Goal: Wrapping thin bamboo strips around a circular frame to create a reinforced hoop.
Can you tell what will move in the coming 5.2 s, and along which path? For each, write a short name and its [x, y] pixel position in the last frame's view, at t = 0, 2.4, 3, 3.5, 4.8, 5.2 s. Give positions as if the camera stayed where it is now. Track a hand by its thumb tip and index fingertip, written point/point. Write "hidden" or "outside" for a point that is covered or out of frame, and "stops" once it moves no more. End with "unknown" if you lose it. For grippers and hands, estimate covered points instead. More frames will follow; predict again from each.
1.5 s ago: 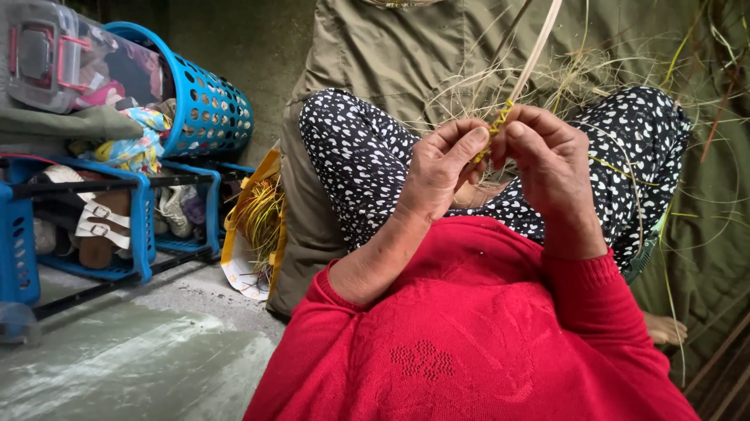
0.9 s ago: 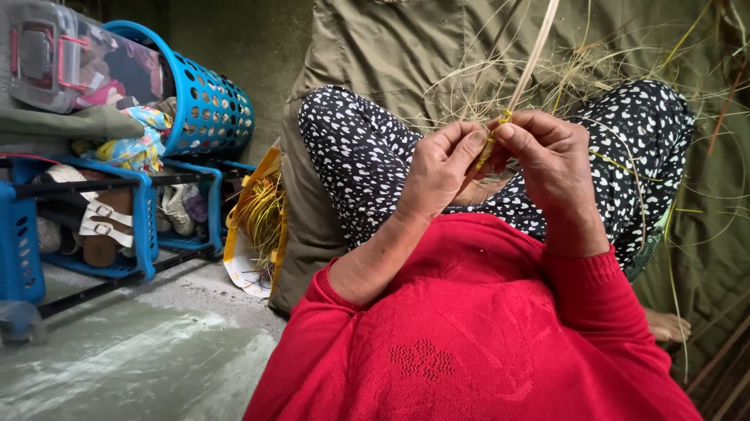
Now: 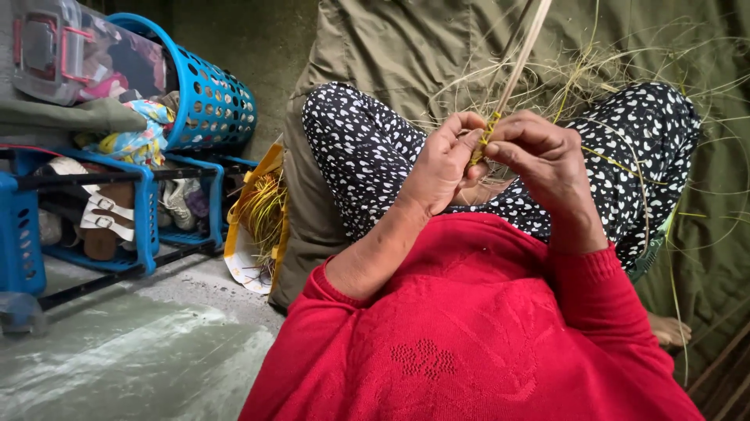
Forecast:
bamboo hoop with yellow binding: [513, 77] [383, 23] [439, 56] [444, 64] [488, 92] [478, 136]
left hand: [477, 128]/[484, 123] [256, 96]/[258, 75] [300, 78]/[314, 65] [308, 81]/[330, 78] [359, 90]/[374, 102] [375, 116]/[382, 132]
right hand: [485, 147]/[484, 145] [555, 50]/[533, 29] [586, 15]/[564, 65] [588, 52]/[579, 112] [612, 99]/[593, 129] [563, 54]/[550, 71]

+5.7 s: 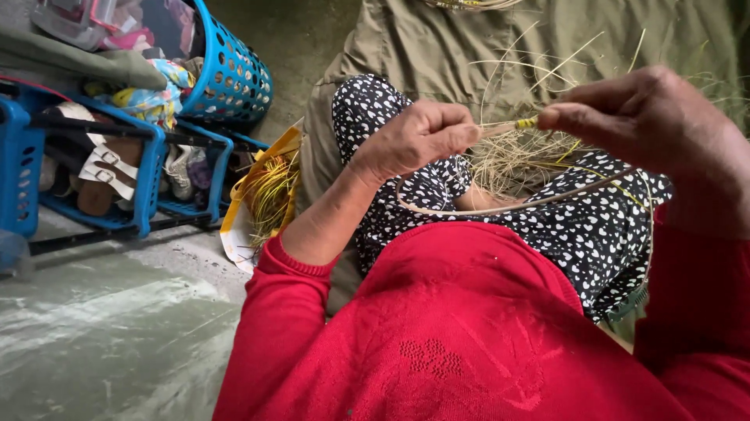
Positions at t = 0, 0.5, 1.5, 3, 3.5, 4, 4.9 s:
bamboo hoop with yellow binding: [521, 164] [519, 170] [513, 167] [508, 146] [513, 145] [488, 93] [527, 149]
left hand: [471, 138]/[450, 150] [492, 147]/[477, 165] [492, 143]/[471, 161] [428, 95]/[423, 118] [409, 95]/[400, 123] [355, 59]/[375, 72] [401, 105]/[400, 128]
right hand: [557, 124]/[553, 119] [543, 142]/[536, 152] [517, 146]/[509, 152] [513, 79]/[508, 80] [530, 67]/[527, 77] [618, 48]/[610, 64] [604, 94]/[605, 128]

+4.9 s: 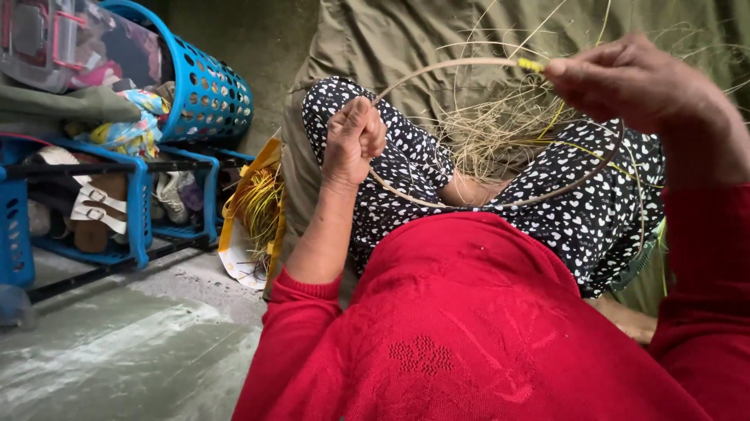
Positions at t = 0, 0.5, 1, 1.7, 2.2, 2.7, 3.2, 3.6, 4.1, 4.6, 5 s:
bamboo hoop with yellow binding: [495, 133] [480, 150] [497, 155] [495, 146] [484, 92] [481, 58] [467, 75] [488, 128] [494, 138] [499, 150] [505, 151]
left hand: [363, 106]/[366, 128] [409, 102]/[408, 127] [453, 114]/[429, 138] [444, 97]/[430, 118] [361, 58]/[375, 68] [342, 70]/[359, 93] [326, 83]/[339, 114] [374, 102]/[377, 123] [412, 108]/[411, 113] [433, 118]/[402, 133] [442, 117]/[413, 131]
right hand: [563, 68]/[570, 102] [545, 101]/[528, 113] [537, 110]/[527, 120] [586, 91]/[611, 127] [605, 14]/[588, 35] [615, 50]/[606, 96] [593, 72]/[589, 105] [558, 37]/[543, 59] [579, 80]/[581, 122] [573, 106]/[566, 133] [541, 109]/[540, 138]

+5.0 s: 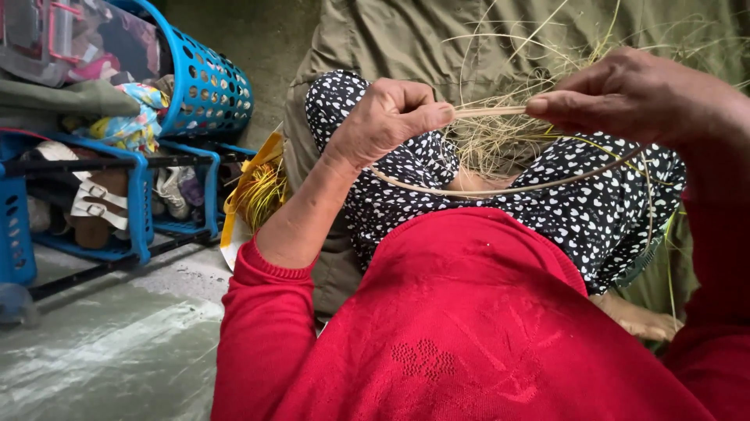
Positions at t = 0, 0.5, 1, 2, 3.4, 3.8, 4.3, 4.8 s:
bamboo hoop with yellow binding: [511, 151] [489, 111] [492, 102] [490, 86] outside outside [491, 22] [479, 56]
left hand: [447, 117]/[416, 131] [391, 58]/[392, 67] [365, 73]/[365, 102] [426, 81]/[435, 74] [450, 119]/[457, 111] [435, 110]/[445, 111] [364, 98]/[374, 108] [358, 106]/[367, 112]
right hand: [548, 108]/[546, 138] [601, 46]/[580, 87] [615, 38]/[626, 76] unknown

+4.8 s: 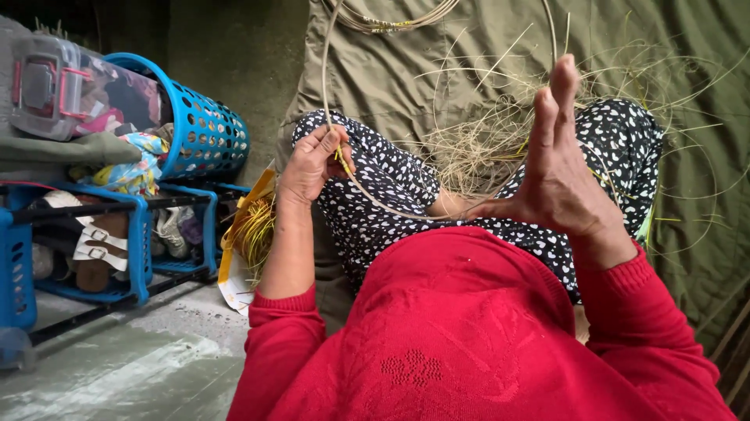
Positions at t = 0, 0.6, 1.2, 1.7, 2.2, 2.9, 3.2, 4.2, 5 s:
bamboo hoop with yellow binding: [439, 82] [402, 115] [404, 144] [408, 140] [364, 163] [359, 169] [348, 169] [301, 172] [409, 157]
left hand: [335, 133]/[345, 138] [317, 114]/[329, 113] [321, 108]/[324, 102] [324, 131]/[320, 93] [296, 95]/[300, 82] [316, 82]/[308, 67] [309, 73]/[295, 73] [368, 121]/[371, 103] [374, 79]/[366, 63]
right hand: [454, 209]/[544, 93] [481, 177]/[496, 135] [447, 244]/[501, 113] [453, 256]/[495, 114] [456, 210]/[455, 167] [417, 257]/[423, 151] [431, 256]/[416, 170] [406, 240]/[371, 175] [445, 79]/[439, 68]

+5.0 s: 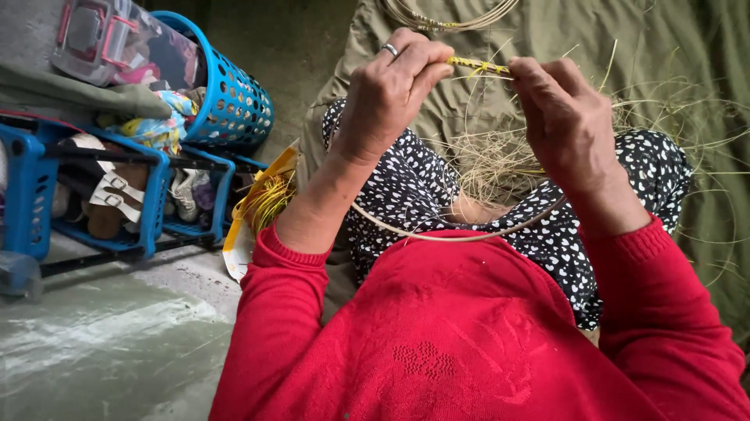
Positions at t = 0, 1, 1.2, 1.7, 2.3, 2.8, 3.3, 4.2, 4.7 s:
bamboo hoop with yellow binding: [463, 150] [459, 163] [460, 167] [480, 115] outside outside outside outside outside
left hand: [446, 65]/[444, 46] [436, 92]/[439, 82] [442, 105]/[444, 87] [387, 46]/[393, 30] [345, 19]/[351, 17] [449, 7]/[447, 11] [453, 43]/[450, 44] [430, 41]/[430, 32] [439, 51]/[438, 42]
right hand: [516, 77]/[512, 65] [511, 91]/[495, 84] [516, 98]/[504, 90] [581, 68]/[582, 53] [584, 125]/[578, 124] [580, 127]/[572, 120] [587, 143]/[579, 139] outside outside

